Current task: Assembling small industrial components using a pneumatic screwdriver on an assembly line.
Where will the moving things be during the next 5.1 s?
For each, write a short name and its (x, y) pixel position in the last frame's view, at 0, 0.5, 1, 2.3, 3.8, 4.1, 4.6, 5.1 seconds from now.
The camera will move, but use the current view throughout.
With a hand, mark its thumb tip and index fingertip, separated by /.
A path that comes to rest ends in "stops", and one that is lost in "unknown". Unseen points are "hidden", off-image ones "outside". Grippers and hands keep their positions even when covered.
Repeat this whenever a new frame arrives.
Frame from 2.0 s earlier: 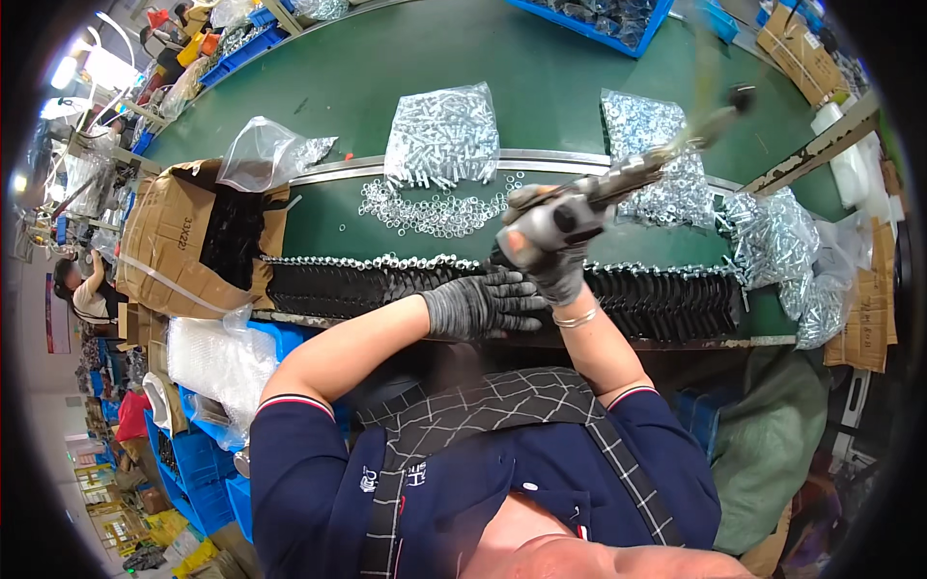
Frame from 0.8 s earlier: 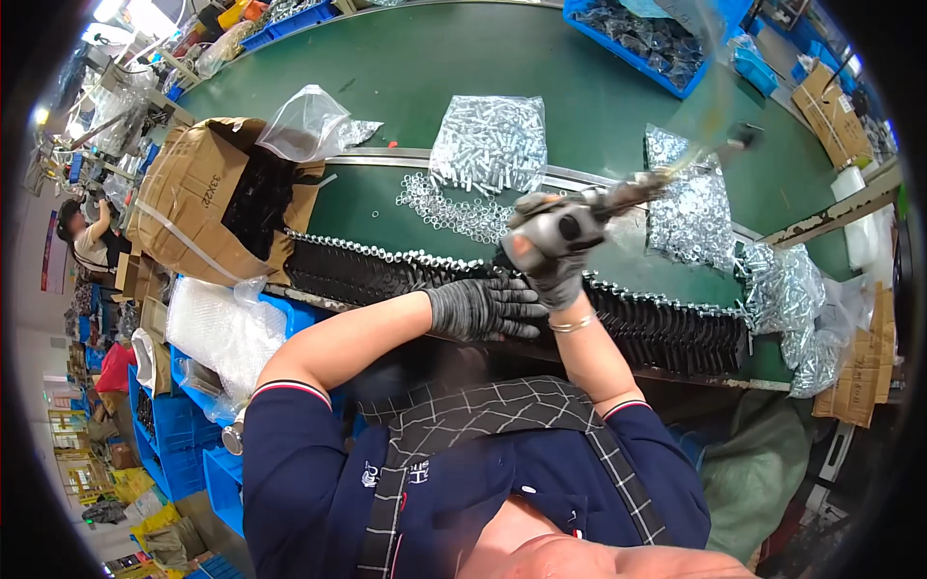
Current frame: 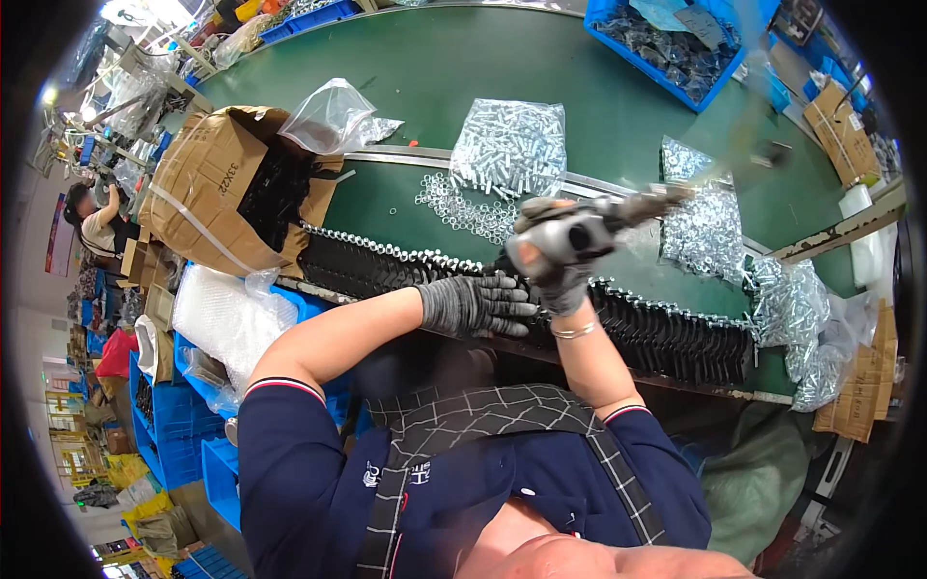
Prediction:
pneumatic screwdriver: (562, 240) (525, 235) (519, 232) (484, 224) (411, 208) (396, 204) (384, 202) (371, 195)
left hand: (493, 341)/(526, 330) (492, 338)/(524, 328) (481, 337)/(512, 327) (461, 336)/(493, 327) (416, 323)/(440, 313) (410, 320)/(435, 309) unknown
right hand: (515, 248)/(539, 207) (489, 243)/(508, 204) (515, 228)/(507, 203) (446, 235)/(466, 189) (380, 229)/(386, 194) (370, 219)/(381, 184) (355, 216)/(367, 183) (343, 211)/(356, 171)

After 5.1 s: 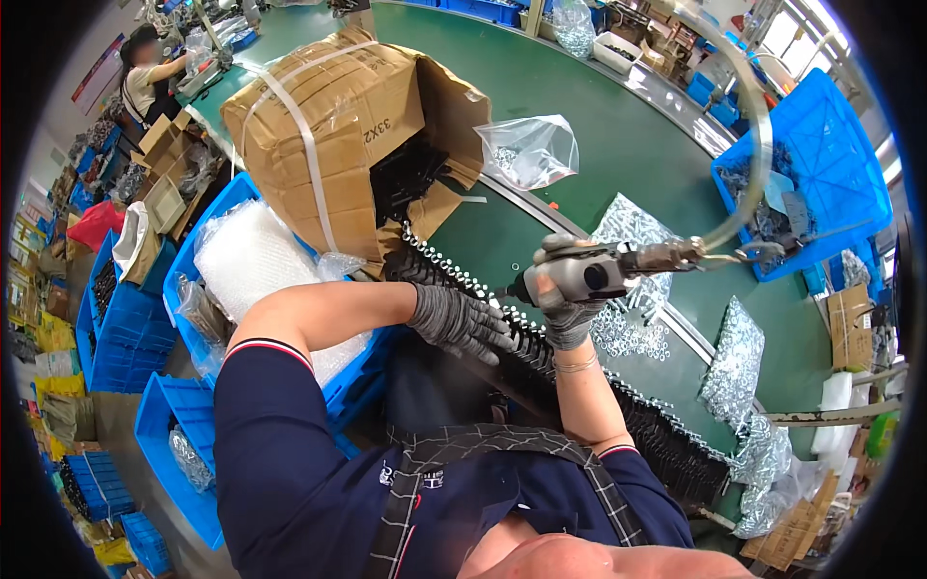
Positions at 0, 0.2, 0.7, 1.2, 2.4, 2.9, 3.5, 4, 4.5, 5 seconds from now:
pneumatic screwdriver: (578, 278) (546, 268) (532, 258) (533, 256) (520, 233) (507, 228) (466, 222) (481, 207) (469, 196) (461, 206)
left hand: (461, 358)/(496, 361) (464, 359)/(492, 360) (456, 349)/(483, 353) (456, 347)/(486, 351) (438, 335)/(471, 326) (437, 334)/(468, 329) (443, 325)/(476, 323) (449, 321)/(480, 319) (442, 312)/(475, 298) (446, 313)/(478, 298)
right hand: (539, 275)/(567, 241) (508, 265)/(536, 234) (495, 257)/(519, 232) (490, 250)/(514, 223) (477, 234)/(505, 202) (467, 229)/(492, 193) (436, 222)/(446, 203) (456, 216)/(476, 186) (436, 208)/(459, 174) (430, 213)/(445, 183)

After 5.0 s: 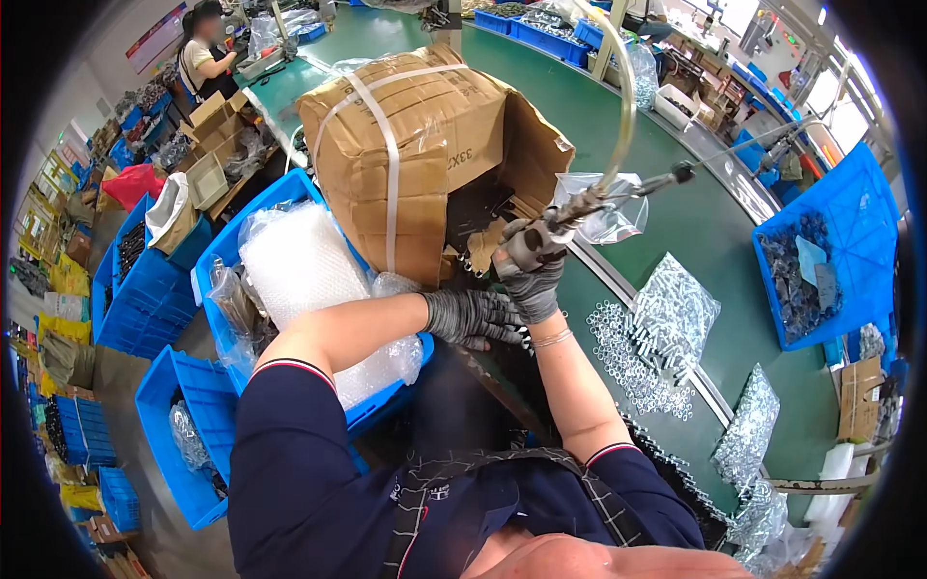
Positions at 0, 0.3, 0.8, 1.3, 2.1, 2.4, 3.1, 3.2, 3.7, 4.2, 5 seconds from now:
pneumatic screwdriver: (527, 248) (532, 238) (510, 215) (505, 215) (487, 197) (481, 203) (494, 200) (527, 174) (822, 464) (799, 535) (805, 476)
left hand: (488, 346)/(523, 337) (489, 342)/(521, 335) (493, 341)/(525, 329) (496, 339)/(527, 323) (496, 332)/(525, 314) (497, 331)/(525, 315) (476, 326)/(498, 307) (486, 325)/(514, 309) (478, 309)/(505, 297) (609, 361)/(647, 359) (662, 543)/(682, 552)
right hand: (495, 249)/(516, 223) (495, 243)/(519, 212) (471, 228)/(496, 195) (470, 224)/(490, 190) (453, 213)/(482, 179) (454, 220)/(475, 187) (461, 214)/(493, 191) (503, 197)/(538, 166) (825, 445)/(839, 436) (801, 539)/(813, 522) (784, 470)/(806, 465)

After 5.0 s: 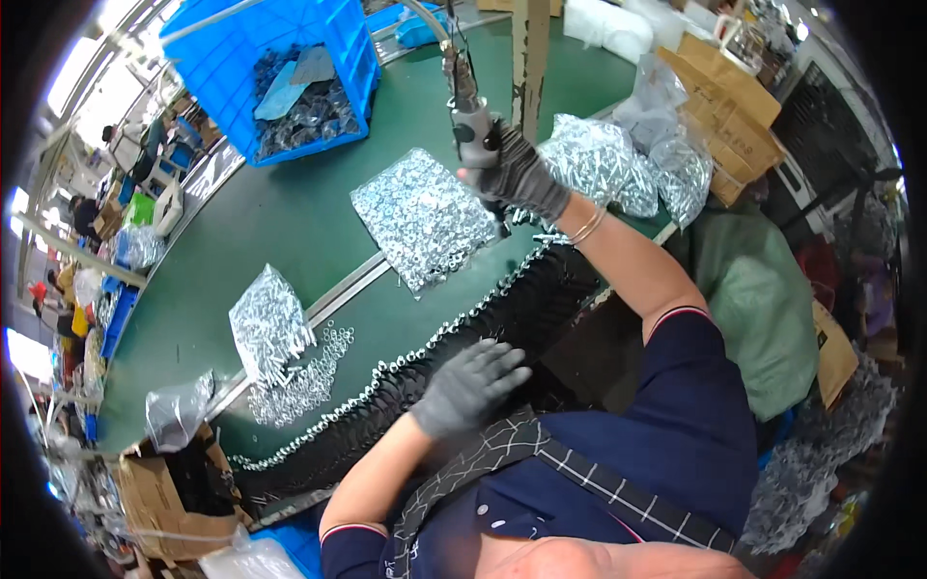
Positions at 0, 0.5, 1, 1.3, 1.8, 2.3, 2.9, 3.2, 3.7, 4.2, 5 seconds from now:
pneumatic screwdriver: (472, 139) (450, 180) (475, 145) (441, 162) stops
row of black metal brackets: (420, 385) (418, 378) (387, 405) (379, 412) (363, 425) (350, 425) (334, 434) (329, 431) (348, 423) stops
single black metal bracket: hidden hidden hidden hidden hidden hidden hidden hidden (455, 343) (472, 344) (505, 341)
left hand: (499, 392)/(526, 367) (590, 299)/(592, 268) (523, 329)/(514, 298) (505, 346)/(497, 312) (446, 403)/(451, 374) (425, 427)/(423, 397) (448, 389)/(447, 367) (454, 385)/(451, 365) (471, 353)/(487, 343) (468, 358)/(493, 360) (503, 332)/(503, 324)
right hand: (459, 178)/(463, 134) (443, 208)/(435, 168) (477, 169)/(472, 139) (505, 242)/(514, 208) (441, 311)/(442, 280) (413, 335)/(416, 300) (402, 332)/(397, 310) (404, 322)/(397, 312) (446, 318)/(439, 307) (488, 337)/(479, 328) (492, 235)/(490, 230)

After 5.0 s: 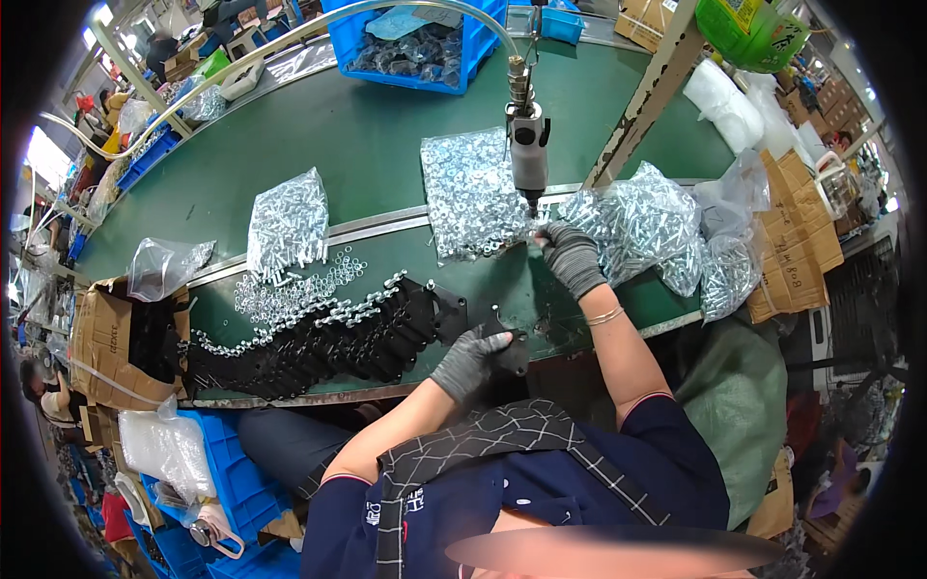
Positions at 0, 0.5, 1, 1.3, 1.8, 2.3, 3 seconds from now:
single black metal bracket: (503, 343) (481, 320) (477, 324) (475, 332) (481, 340) (485, 347) (470, 358)
silver bolt: hidden hidden (509, 316) (490, 333) (494, 330) (497, 339) (482, 365)
left hand: (505, 334)/(508, 327) (483, 321)/(481, 307) (483, 326)/(480, 311) (473, 325)/(480, 320) (471, 330)/(490, 328) (473, 338)/(494, 331) (452, 358)/(485, 343)
right hand: (536, 241)/(536, 236) (546, 222)/(558, 216) (521, 309)/(517, 307) (505, 327)/(496, 321) (505, 335)/(503, 329) (512, 338)/(512, 337) (495, 368)/(503, 357)

